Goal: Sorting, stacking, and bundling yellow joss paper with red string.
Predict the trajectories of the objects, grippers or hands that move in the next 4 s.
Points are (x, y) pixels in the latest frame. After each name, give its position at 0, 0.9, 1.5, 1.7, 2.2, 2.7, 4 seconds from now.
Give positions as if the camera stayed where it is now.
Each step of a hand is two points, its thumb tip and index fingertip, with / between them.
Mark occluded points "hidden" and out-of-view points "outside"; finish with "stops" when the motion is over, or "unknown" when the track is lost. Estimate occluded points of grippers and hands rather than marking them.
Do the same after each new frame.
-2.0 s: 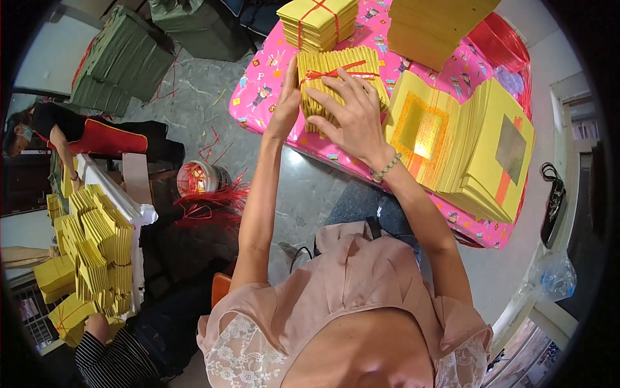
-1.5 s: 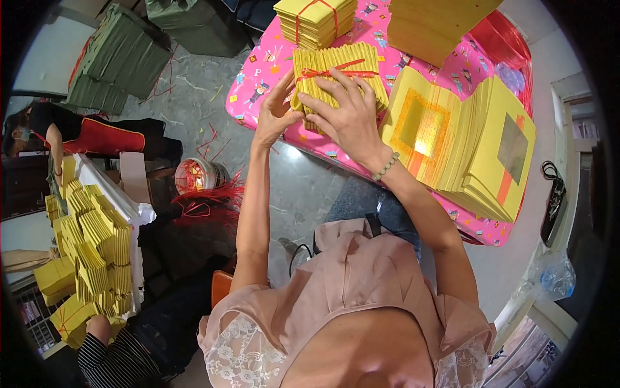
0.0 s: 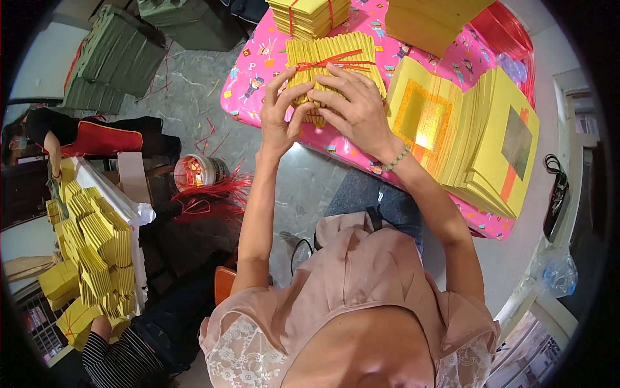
yellow joss paper bundle tied with red string: (332, 76) (330, 76) (332, 75) (336, 73) (305, 73) (294, 76) (303, 81)
left hand: (313, 104)/(309, 85) (330, 106)/(314, 80) (327, 106)/(318, 82) (331, 103)/(320, 74) (314, 110)/(248, 87) (305, 94)/(249, 78) (314, 127)/(251, 67)
right hand: (322, 110)/(314, 94) (351, 107)/(350, 77) (362, 92)/(366, 66) (382, 61)/(378, 49) (362, 56)/(348, 51) (348, 89)/(340, 73) (304, 127)/(293, 107)

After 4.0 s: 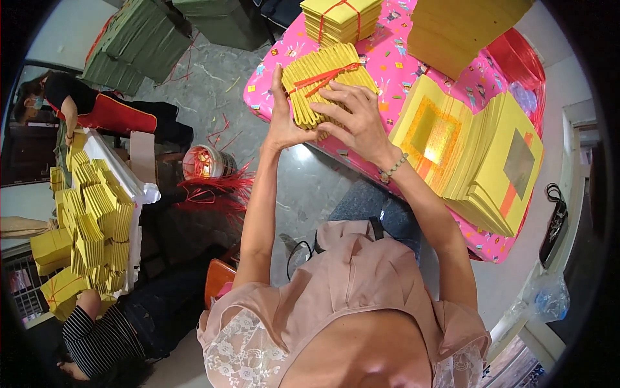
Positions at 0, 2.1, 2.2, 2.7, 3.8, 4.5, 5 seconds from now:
yellow joss paper bundle tied with red string: (325, 84) (328, 81) (331, 80) (329, 101) (334, 98) (339, 99) (341, 88)
left hand: (330, 129)/(278, 65) (309, 107)/(283, 80) (306, 103)/(289, 78) (293, 72)/(289, 65) (303, 68)/(301, 58) (308, 68)/(301, 50) (280, 86)/(283, 75)
right hand: (322, 127)/(314, 107) (350, 104)/(376, 66) (343, 109)/(366, 66) (352, 91)/(368, 69) (353, 84)/(362, 76) (353, 86)/(361, 77) (363, 95)/(376, 76)

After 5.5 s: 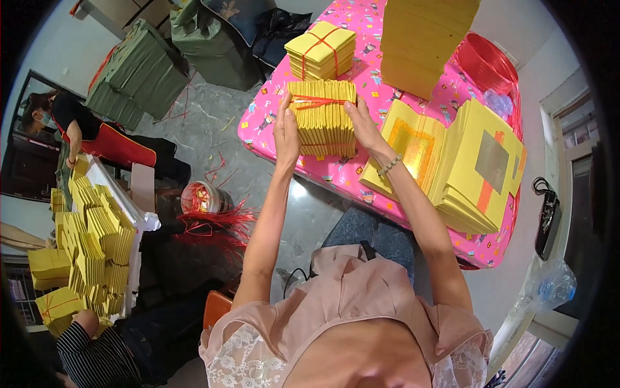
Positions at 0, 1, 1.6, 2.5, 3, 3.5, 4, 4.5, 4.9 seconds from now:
yellow joss paper bundle tied with red string: (323, 115) (287, 120) (284, 85) (302, 71) stops
left hand: (288, 110)/(288, 94) (262, 142)/(253, 142) (282, 84)/(254, 90) (448, 177)/(457, 165) (454, 188)/(460, 177) (459, 180)/(458, 174) (456, 189)/(460, 179) (456, 189)/(461, 179) (459, 195)/(463, 179)
right hand: (345, 102)/(345, 90) (313, 176)/(307, 153) (382, 231)/(380, 217) (486, 216)/(495, 202) (483, 213)/(489, 202) (486, 208)/(487, 203) (481, 215)/(489, 202) (484, 214)/(489, 202) (486, 212)/(490, 201)

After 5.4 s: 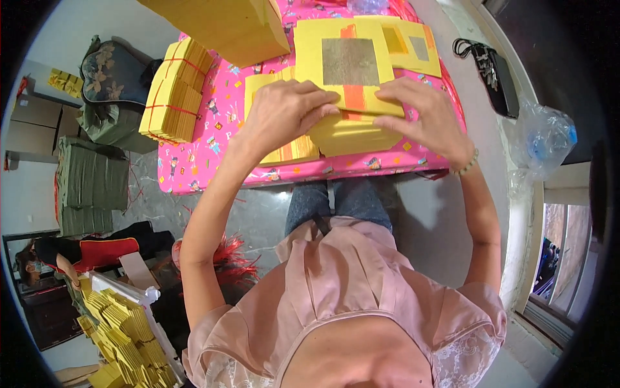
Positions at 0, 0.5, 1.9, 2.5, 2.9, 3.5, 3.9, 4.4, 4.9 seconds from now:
thin batch of yellow joss paper sheets with silver foil: (348, 66) (344, 47) (342, 38) (338, 28) (339, 28) (340, 28) (358, 15) (433, 39) (419, 110)
left hand: (334, 112)/(331, 97) (334, 84)/(345, 53) unknown
right hand: (383, 116)/(386, 96) (383, 67)/(382, 58) (343, 26)/(343, 25) (362, 91)/(358, 57) (364, 91)/(356, 60) (367, 66)/(359, 49) (368, 41)/(370, 26) (451, 59)/(444, 51) (439, 113)/(443, 106)

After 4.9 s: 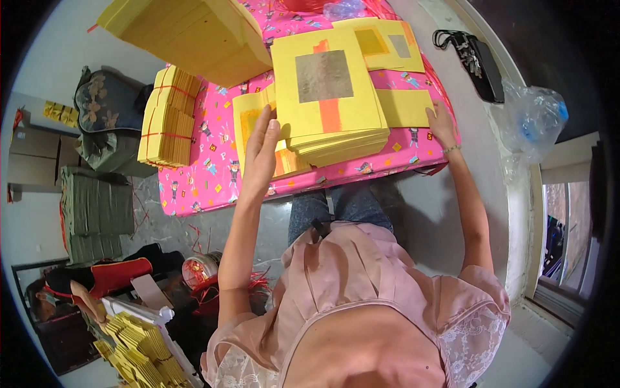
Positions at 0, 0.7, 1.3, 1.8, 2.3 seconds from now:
left hand: (271, 120)/(268, 108) (314, 149)/(277, 117) (312, 149)/(278, 119) (313, 152)/(278, 120) (323, 146)/(317, 117)
right hand: (426, 107)/(430, 99) (344, 29)/(343, 25) (342, 27)/(337, 27) (338, 28)/(334, 29) (358, 75)/(354, 62)

